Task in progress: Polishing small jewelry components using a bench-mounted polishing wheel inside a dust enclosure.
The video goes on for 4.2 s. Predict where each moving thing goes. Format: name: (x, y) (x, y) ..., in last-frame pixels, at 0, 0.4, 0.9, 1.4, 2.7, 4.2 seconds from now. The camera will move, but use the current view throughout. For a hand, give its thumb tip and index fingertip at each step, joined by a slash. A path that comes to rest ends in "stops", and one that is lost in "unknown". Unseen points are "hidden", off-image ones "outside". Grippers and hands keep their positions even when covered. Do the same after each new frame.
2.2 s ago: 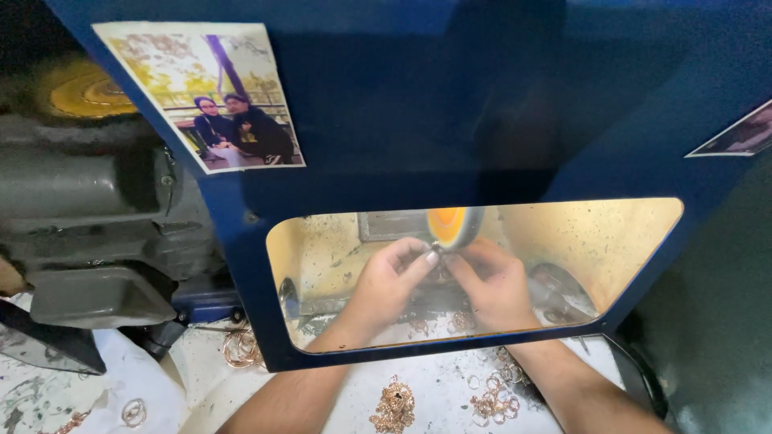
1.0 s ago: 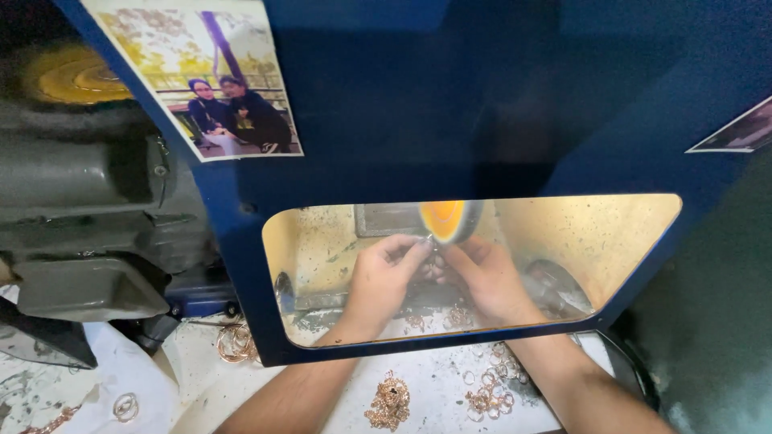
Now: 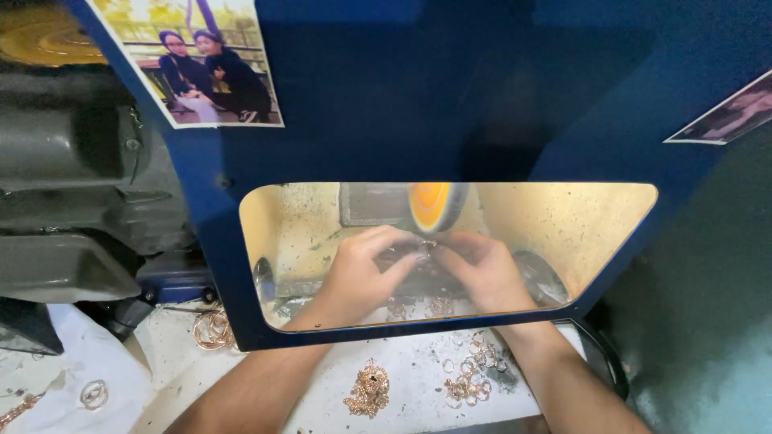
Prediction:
small metal ring: (429, 245) (424, 236) (432, 246) (440, 271) hidden hidden
left hand: (419, 255)/(423, 243) (421, 237)/(417, 227) (422, 242)/(429, 236) (421, 257)/(419, 225) (417, 251)/(422, 246) (418, 232)/(425, 227)
right hand: (431, 253)/(430, 247) (430, 235)/(424, 237) (430, 260)/(438, 248) (445, 279)/(449, 266) (497, 363)/(499, 354) (432, 238)/(425, 241)

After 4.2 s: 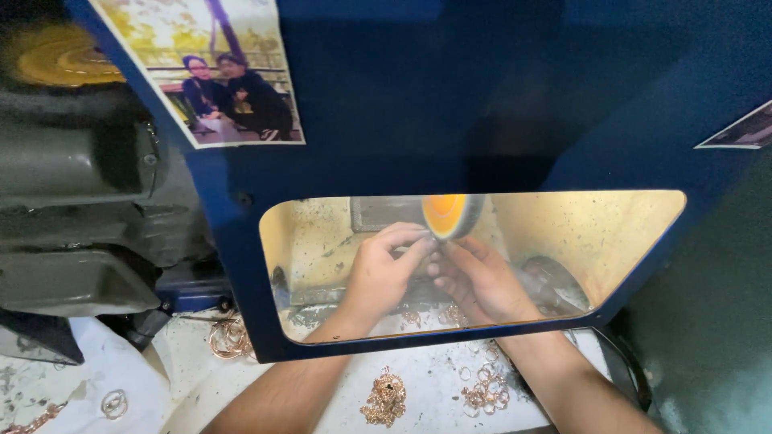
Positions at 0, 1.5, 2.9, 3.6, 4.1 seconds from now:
left hand: (432, 239)/(439, 233) (438, 259)/(435, 252) (443, 251)/(439, 253) (433, 239)/(435, 234) (442, 262)/(435, 238)
right hand: (445, 243)/(438, 246) (431, 257)/(442, 249) (439, 249)/(434, 238) (437, 244)/(431, 241) (431, 256)/(442, 256)

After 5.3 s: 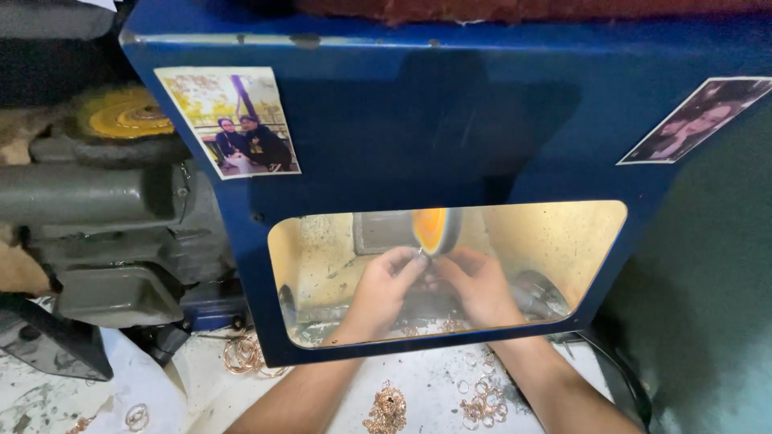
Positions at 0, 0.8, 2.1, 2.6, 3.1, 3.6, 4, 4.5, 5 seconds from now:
small metal ring: (425, 253) (428, 262) (432, 268) (426, 255) (442, 271) (441, 279) (441, 272) (440, 278) (436, 262)
left hand: (428, 260)/(433, 255) (434, 265)/(434, 257) (430, 272)/(428, 262) (434, 261)/(436, 259) (446, 283)/(444, 277) (441, 286)/(440, 278) (436, 283)/(436, 276) (436, 276)/(433, 258) (431, 269)/(434, 264)
right hand: (427, 259)/(426, 258) (431, 267)/(435, 259) (434, 267)/(440, 257) (435, 263)/(434, 255) (446, 278)/(450, 274) (446, 285)/(451, 279) (438, 280)/(445, 273) (443, 283)/(443, 275) (434, 265)/(429, 262)

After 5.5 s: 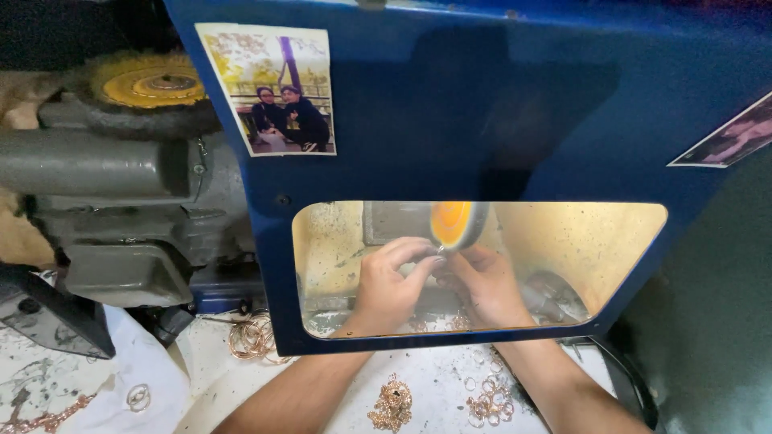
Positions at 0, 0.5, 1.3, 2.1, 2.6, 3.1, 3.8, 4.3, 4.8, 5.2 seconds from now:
small metal ring: (443, 251) (450, 272) (445, 258) (458, 263) (451, 268) (454, 267) (447, 259) (447, 258) (448, 260) (452, 279)
left hand: (438, 257)/(440, 252) (441, 268)/(443, 265) (443, 262)/(444, 259) (457, 273)/(457, 271) (452, 277)/(451, 268) (445, 275)/(446, 268) (444, 263)/(446, 258) (443, 264)/(445, 257) (450, 272)/(449, 265) (442, 276)/(445, 274)
right hand: (441, 245)/(434, 251) (449, 277)/(452, 267) (443, 267)/(450, 265) (455, 270)/(462, 265) (455, 282)/(449, 275) (451, 275)/(456, 273) (450, 261)/(451, 252) (448, 258)/(451, 254) (448, 263)/(451, 258) (454, 286)/(454, 277)

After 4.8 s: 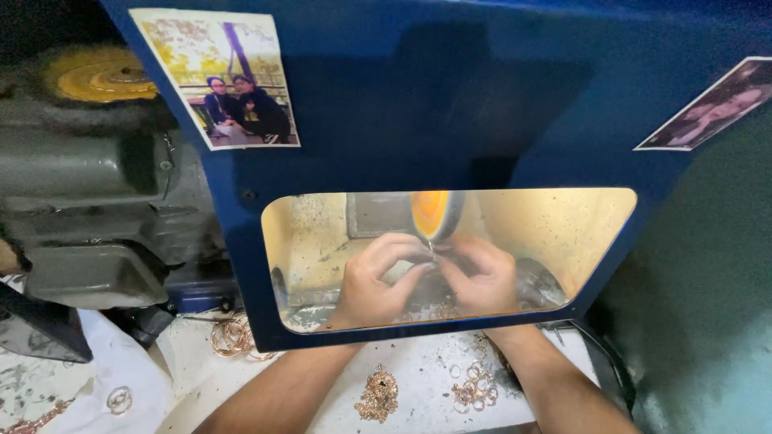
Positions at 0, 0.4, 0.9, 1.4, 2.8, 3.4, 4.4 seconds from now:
small metal ring: (432, 251) (437, 270) (437, 253) (437, 248) (434, 256) (427, 253) (447, 264)
right hand: (433, 254)/(436, 249) (440, 277)/(439, 268) (438, 262)/(445, 254) (441, 251)/(440, 244) (433, 267)/(435, 255) (427, 256)/(430, 250) (450, 271)/(450, 261)

